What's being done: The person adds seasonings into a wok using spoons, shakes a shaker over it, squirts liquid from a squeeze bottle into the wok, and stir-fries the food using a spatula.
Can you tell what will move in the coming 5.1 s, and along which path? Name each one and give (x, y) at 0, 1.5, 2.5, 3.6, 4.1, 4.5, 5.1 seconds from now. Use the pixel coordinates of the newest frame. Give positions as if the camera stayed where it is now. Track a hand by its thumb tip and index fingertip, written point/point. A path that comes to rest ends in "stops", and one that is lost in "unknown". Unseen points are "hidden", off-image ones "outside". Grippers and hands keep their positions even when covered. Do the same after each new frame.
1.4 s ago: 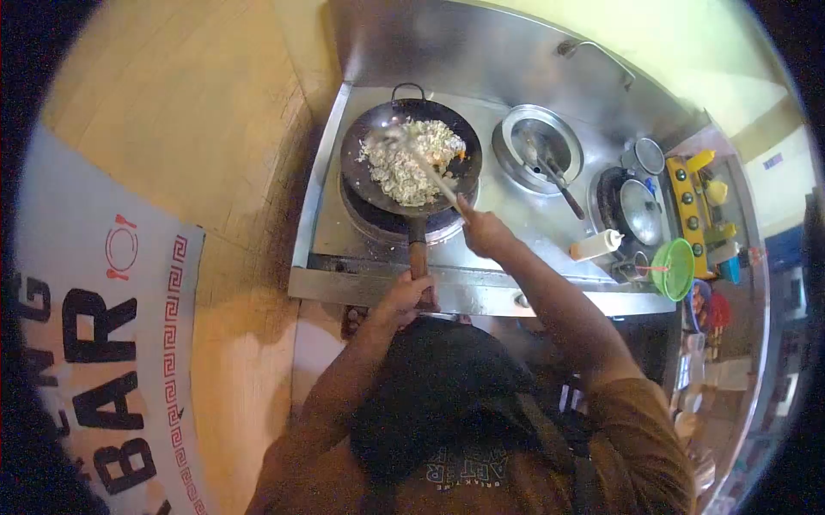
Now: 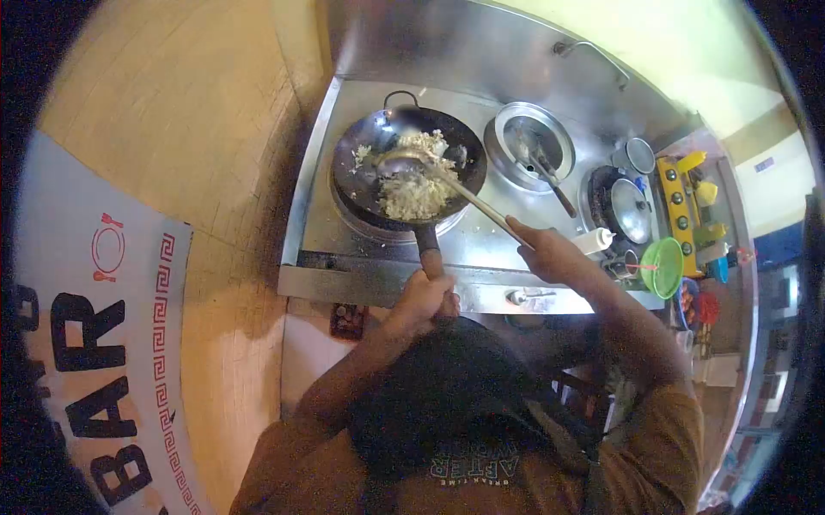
long metal spatula: (480, 206) (491, 172) (509, 179) (509, 225) (470, 221) (435, 169) (543, 175)
left hand: (455, 277)/(450, 283) (430, 270)/(424, 267) (436, 267)/(431, 269) (439, 264)/(436, 271) (427, 272)/(425, 275) (434, 264)/(433, 268) (447, 266)/(442, 264)
right hand: (524, 250)/(513, 219) (521, 215)/(515, 186) (553, 209)/(538, 180) (560, 264)/(541, 229) (516, 279)/(501, 241) (457, 210)/(450, 181) (589, 198)/(561, 174)

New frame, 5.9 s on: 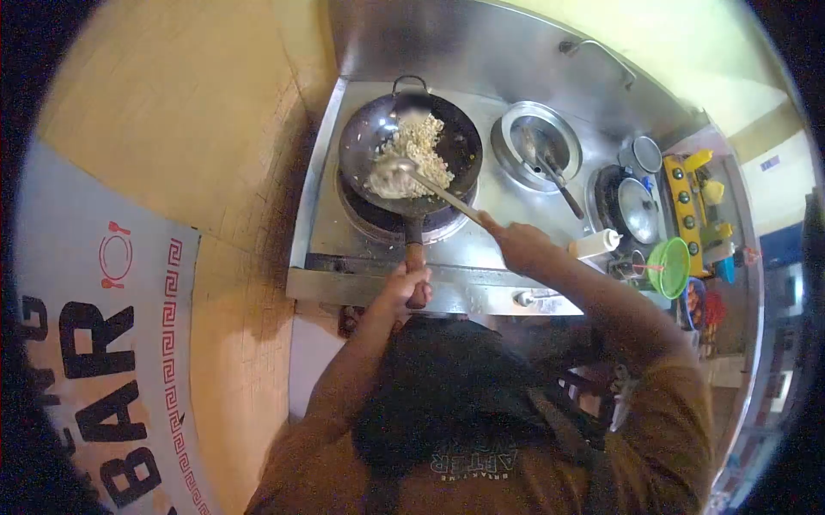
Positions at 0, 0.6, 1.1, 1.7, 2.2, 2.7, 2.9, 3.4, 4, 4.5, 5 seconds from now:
long metal spatula: (458, 203) (520, 193) (443, 189) (542, 176) (483, 156) (499, 179) (531, 175) (472, 184) (468, 201) (491, 204) (472, 229)
left hand: (431, 273)/(426, 268) (447, 271)/(442, 268) (440, 271)/(435, 267) (452, 272)/(445, 271) (444, 273)/(436, 269) (458, 278)/(454, 277) (450, 271)/(447, 271) (438, 272)/(429, 268) (431, 273)/(426, 269) (443, 274)/(439, 274) (436, 271)/(430, 268)
right hand: (507, 241)/(482, 214) (553, 237)/(544, 209) (482, 230)/(471, 199) (611, 208)/(579, 177) (505, 200)/(500, 173) (558, 210)/(529, 187) (583, 199)/(554, 176) (492, 214)/(486, 194) (503, 237)/(490, 209) (528, 249)/(510, 209) (514, 274)/(499, 243)

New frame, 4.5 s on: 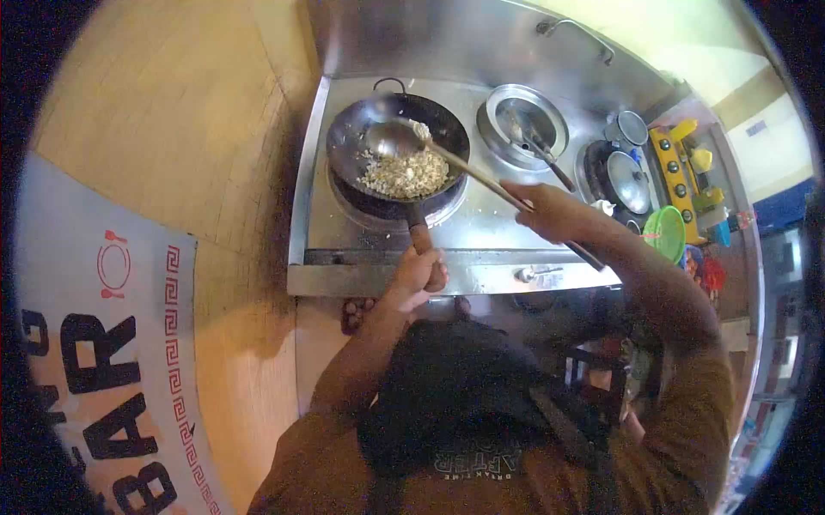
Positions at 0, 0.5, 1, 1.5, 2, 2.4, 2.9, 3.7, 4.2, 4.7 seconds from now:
long metal spatula: (483, 179) (467, 207) (442, 207) (444, 214) stops
squeeze bottle of dark sauce: (710, 218) (710, 218) (710, 218) (710, 218) (720, 222) (622, 127) (415, 100) (411, 92) (400, 98) (405, 99)
left hand: (442, 253)/(438, 253) (435, 252)/(429, 250) (443, 266)/(445, 270) (698, 245)/(692, 264) (755, 215)/(761, 240) (696, 302)/(687, 307) (337, 434)/(337, 428) (316, 387)/(324, 387) (331, 403)/(336, 405) (326, 398)/(333, 399)
right hand: (524, 217)/(503, 181) (512, 247)/(495, 217) (477, 260)/(475, 224) (712, 232)/(715, 235) (708, 215)/(710, 220) (637, 156)/(636, 121) (430, 99)/(428, 89) (429, 92)/(426, 84) (419, 96)/(418, 88) (424, 98)/(423, 88)

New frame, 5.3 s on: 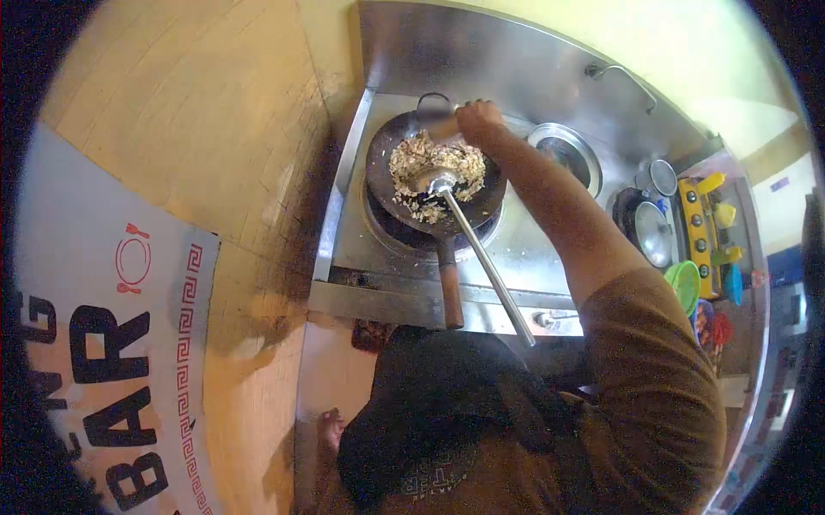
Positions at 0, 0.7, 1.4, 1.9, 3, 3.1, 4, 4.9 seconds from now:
squeeze bottle of dark sauce: (449, 127) (483, 132) (497, 135) (477, 134) (595, 191) (658, 234) (728, 278) (727, 276)
white squeeze bottle: (613, 265) (613, 265) (613, 265) (613, 265) (613, 265) (613, 265) (642, 243) (423, 136)
left hand: (333, 411)/(336, 410) (338, 414)/(340, 415) (344, 419)/(343, 423) (326, 401)/(330, 403) (525, 350)/(523, 340) (577, 311)/(569, 304) (647, 251)/(637, 233) (427, 143)/(423, 133)
right hand: (467, 130)/(466, 121) (501, 134)/(500, 125) (511, 132)/(513, 128) (492, 136)/(493, 127) (592, 210)/(565, 201) (650, 263)/(621, 232) (716, 274)/(717, 280) (688, 382)/(693, 383)

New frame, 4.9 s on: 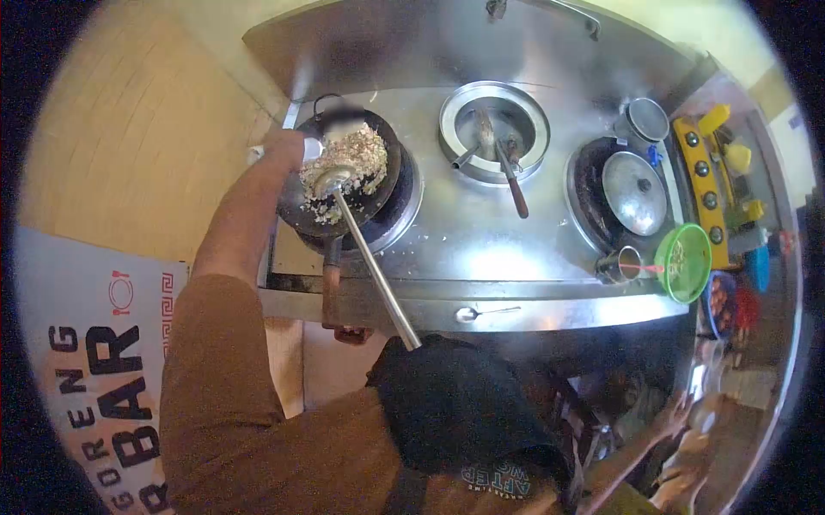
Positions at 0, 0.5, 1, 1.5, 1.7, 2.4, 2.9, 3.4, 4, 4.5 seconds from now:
black wok with wooden handle: (338, 171) (338, 171) (338, 171) (338, 171) (338, 171) (338, 171) (338, 171) (338, 171) (324, 193) (323, 181)
long metal spatula: (365, 251) (365, 251) (365, 251) (365, 251) (365, 251) (365, 251) (363, 215) (366, 194) (349, 210) (370, 220)
white squeeze bottle: (297, 151) (283, 164) (310, 156) (393, 220) (500, 257) (581, 235) stops
left hand: (293, 159)/(291, 149) (282, 178)/(280, 166) (304, 172)/(304, 158) (416, 244)/(393, 205) (534, 291)/(522, 248) (359, 358)/(366, 357) (373, 311)/(382, 309) (342, 327)/(357, 341) (334, 301)/(336, 305) (329, 287)/(328, 292)
right hand: (682, 396)/(691, 395) (684, 384)/(696, 374) (661, 396)/(680, 386) (541, 350)/(569, 321) (510, 294)/(539, 256) (528, 277)/(558, 260) (389, 283)/(381, 246) (405, 245)/(390, 208) (389, 249)/(374, 214) (416, 269)/(393, 232)

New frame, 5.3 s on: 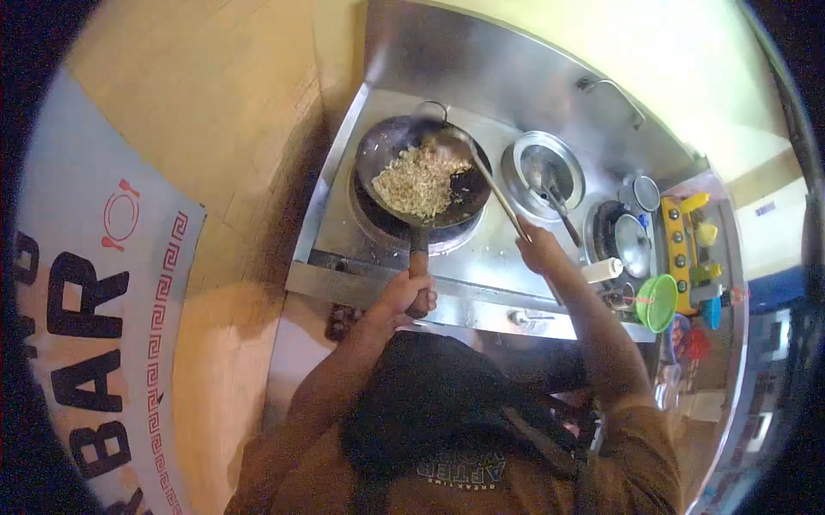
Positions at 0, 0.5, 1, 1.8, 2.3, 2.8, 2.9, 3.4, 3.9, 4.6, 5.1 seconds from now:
black wok with wooden handle: (423, 171) (431, 181) (424, 167) (427, 173) (426, 181) (426, 162) (426, 162) (426, 162) (434, 173) (433, 189) (430, 190)
long metal spatula: (498, 194) (502, 210) (486, 187) (494, 247) (496, 220) (463, 177) (451, 192) (494, 193) (519, 229) (501, 232) (500, 265)
left hand: (432, 281)/(429, 280) (459, 292)/(457, 301) (430, 280)/(426, 278) (440, 281)/(436, 282) (447, 300)/(444, 302) (402, 330)/(405, 331) (399, 326)/(401, 328) (386, 305)/(401, 322) (455, 271)/(451, 277) (442, 292)/(437, 299) (424, 340)/(427, 350)
right hand: (520, 239)/(520, 213) (560, 254)/(536, 225) (499, 228)/(500, 209) (531, 291)/(515, 257) (538, 268)/(523, 237) (484, 216)/(477, 185) (490, 239)/(475, 205) (522, 234)/(511, 202) (542, 269)/(533, 243) (532, 291)/(517, 250) (537, 343)/(520, 298)

